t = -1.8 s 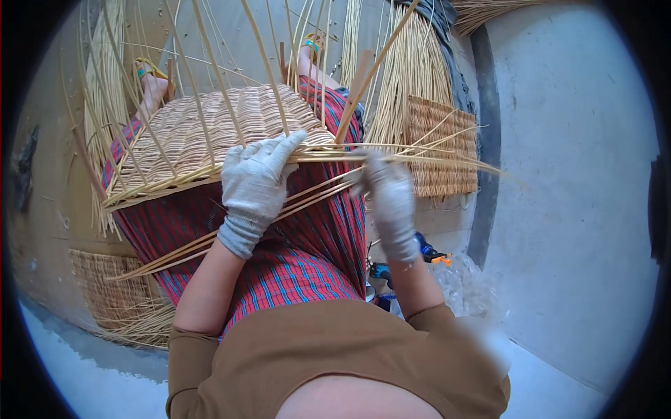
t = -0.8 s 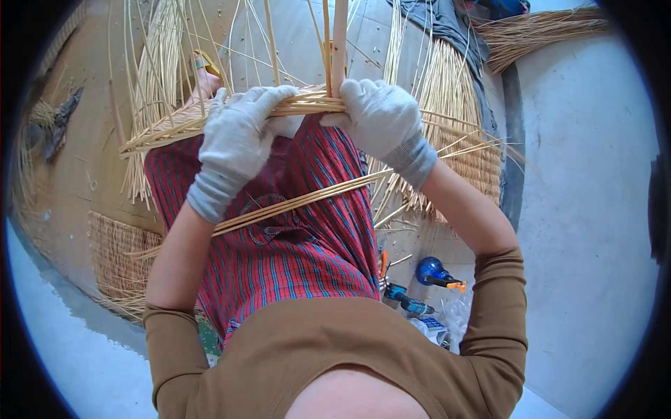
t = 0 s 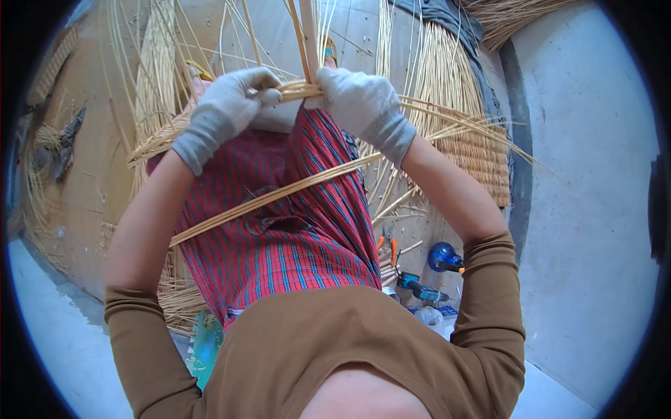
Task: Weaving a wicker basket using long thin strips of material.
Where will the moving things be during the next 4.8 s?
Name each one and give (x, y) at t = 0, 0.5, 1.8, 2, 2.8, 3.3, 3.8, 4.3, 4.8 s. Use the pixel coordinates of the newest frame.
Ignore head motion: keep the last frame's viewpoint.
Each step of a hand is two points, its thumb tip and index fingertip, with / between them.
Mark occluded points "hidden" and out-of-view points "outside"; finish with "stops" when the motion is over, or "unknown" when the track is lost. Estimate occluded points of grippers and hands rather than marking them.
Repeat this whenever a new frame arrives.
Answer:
unfinished wicker basket: (252, 105) (224, 107) (204, 66) (186, 81) (243, 66) (251, 66) (239, 68) (224, 68) (205, 69)
left hand: (274, 97)/(274, 89) (314, 69)/(315, 75) (216, 20)/(210, 21) (98, 104)/(106, 97) (188, 125)/(183, 118) (177, 119)/(174, 113) (180, 118)/(177, 114) stops
right hand: (309, 102)/(325, 86) (327, 100)/(330, 69) (270, 51)/outside (260, 69)/(267, 29) (246, 131)/(234, 108) (309, 112)/(318, 106) (295, 127)/(295, 112) (225, 74)/(235, 46) (221, 65)/(240, 28)

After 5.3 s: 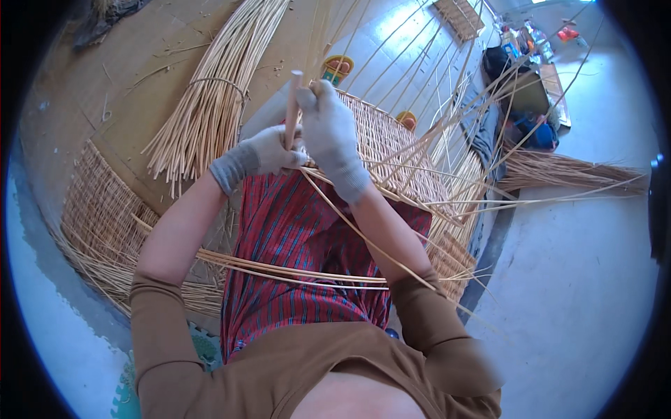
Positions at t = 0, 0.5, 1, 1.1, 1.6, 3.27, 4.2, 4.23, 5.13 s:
unfinished wicker basket: (372, 147) (361, 140) (358, 142) (361, 141) (367, 143) (351, 152) (352, 142) (352, 143) (358, 149)
left hand: (305, 161)/(293, 152) (310, 162)/(301, 141) (322, 156)/(291, 139) (320, 155)/(291, 140) (316, 155)/(287, 137) (318, 180)/(341, 166) (315, 174)/(340, 167) (319, 175)/(345, 169) (345, 187)/(361, 174)
right hand: (310, 101)/(312, 93) (324, 152)/(323, 125) (364, 194)/(363, 183) (385, 169)/(397, 166) (442, 125)/(488, 102) (325, 83)/(321, 87) (385, 92)/(397, 65) (377, 85)/(381, 69) (388, 223)/(374, 224)

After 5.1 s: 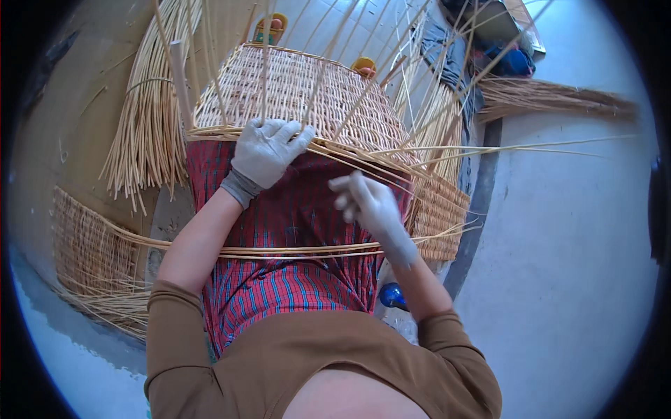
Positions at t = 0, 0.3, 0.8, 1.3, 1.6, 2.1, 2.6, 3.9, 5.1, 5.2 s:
unfinished wicker basket: (299, 103) (302, 99) (296, 100) (301, 105) (310, 107) (301, 105) (304, 105) (313, 109) (323, 114) (323, 111)
left hand: (294, 147)/(309, 129) (291, 148)/(302, 131) (290, 148)/(311, 128) (311, 152)/(326, 138) (315, 155)/(325, 138) (315, 153)/(329, 137) (340, 154)/(352, 138) (356, 159)/(377, 144) (374, 178)/(368, 153) (371, 174)/(368, 152)
right hand: (353, 176)/(338, 180) (369, 105)/(381, 76) (275, 18)/(292, 12) (396, 178)/(390, 158) (375, 177)/(355, 177) (388, 74)/(401, 67) (355, 146)/(354, 114) (382, 141)/(373, 114) (505, 238)/(510, 234) (504, 241)/(510, 237)

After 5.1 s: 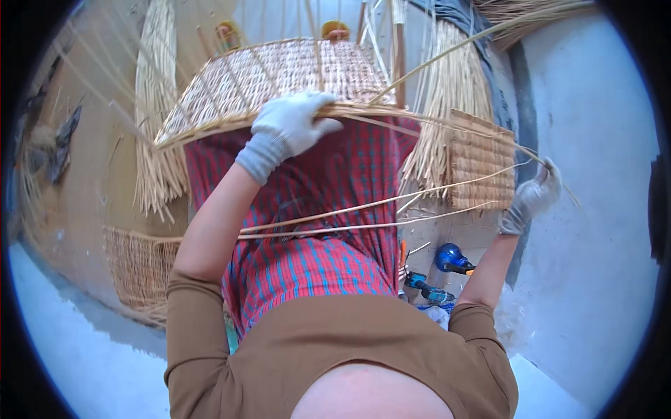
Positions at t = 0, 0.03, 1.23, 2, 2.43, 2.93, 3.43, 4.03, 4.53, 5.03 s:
long wicker strand: (461, 126) (467, 124) (353, 148) (480, 164) (451, 117) (449, 134) (444, 147) (443, 93) (467, 49) hidden
long wicker strand: (362, 206) (362, 206) (308, 217) (348, 140) (331, 215) stops
left hand: (339, 122)/(330, 101) (336, 120)/(329, 100) (228, 185)/(236, 168) (345, 154)/(346, 143) (332, 176)/(331, 155) (324, 165)/(318, 158) (323, 168)/(317, 160) (338, 154)/(334, 134) (317, 109)/(321, 104) (340, 122)/(344, 91)
right hand: (544, 160)/(549, 151) (544, 163)/(549, 156) (335, 235)/(331, 224) (438, 150)/(436, 143) (469, 110)/(469, 101) (444, 127)/(443, 127) (420, 145)/(433, 141) (393, 100)/(397, 104) (422, 50)/(485, 18) (300, 1)/(312, 11)

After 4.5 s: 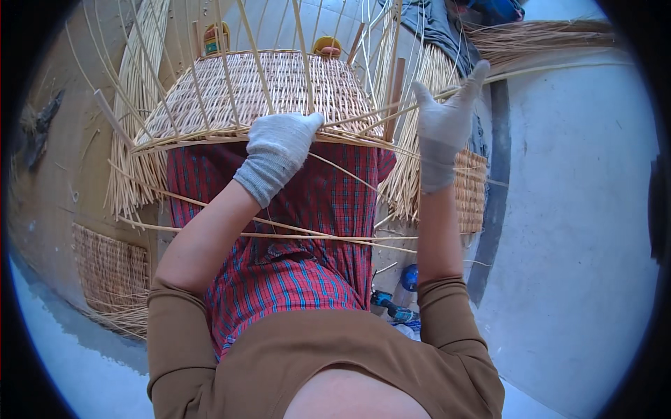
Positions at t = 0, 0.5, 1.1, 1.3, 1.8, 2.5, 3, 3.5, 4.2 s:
unfinished wicker basket: (262, 96) (264, 97) (258, 100) (259, 101) (269, 102) (265, 101) (259, 88) (251, 84) (265, 92)
left hand: (305, 130)/(309, 124) (327, 145)/(336, 115) (334, 141)/(343, 126) (334, 144)/(347, 126) (331, 146)/(352, 127) (346, 141)/(361, 125) (350, 134)/(354, 119) (374, 107)/(354, 105) (375, 130)/(365, 121)
right hand: (418, 84)/(485, 62) (309, 17)/(316, 29) (335, 121)/(351, 119) (340, 119)/(353, 115) (391, 158)/(386, 155) (366, 129)/(391, 86) (366, 140)/(380, 131) (365, 135)/(372, 122) (371, 143)/(366, 132)

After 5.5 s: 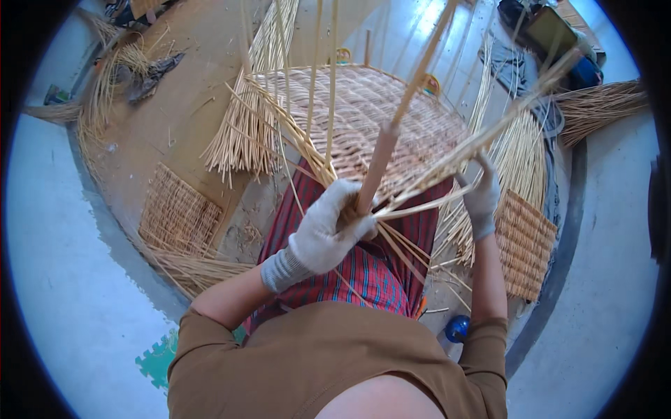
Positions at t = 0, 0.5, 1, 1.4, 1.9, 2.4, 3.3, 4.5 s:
unfinished wicker basket: (362, 131) (371, 97) (342, 94) (363, 104) (367, 105) (372, 98) (365, 92) (361, 86)
left hand: (366, 218)/(367, 197) (309, 102)/(313, 95) (326, 106)/(327, 101) (338, 97)/(339, 93) (328, 98)/(331, 93) (317, 105)/(322, 100) (317, 110)/(318, 104) (320, 113)/(312, 111)
right hand: (454, 173)/(478, 151) (429, 138)/(440, 129) (303, 15)/(309, 30) (312, 13)/(311, 31) (383, 14)/(382, 5) (374, 132)/(380, 129) (400, 103)/(406, 93) (296, 33)/(291, 37)

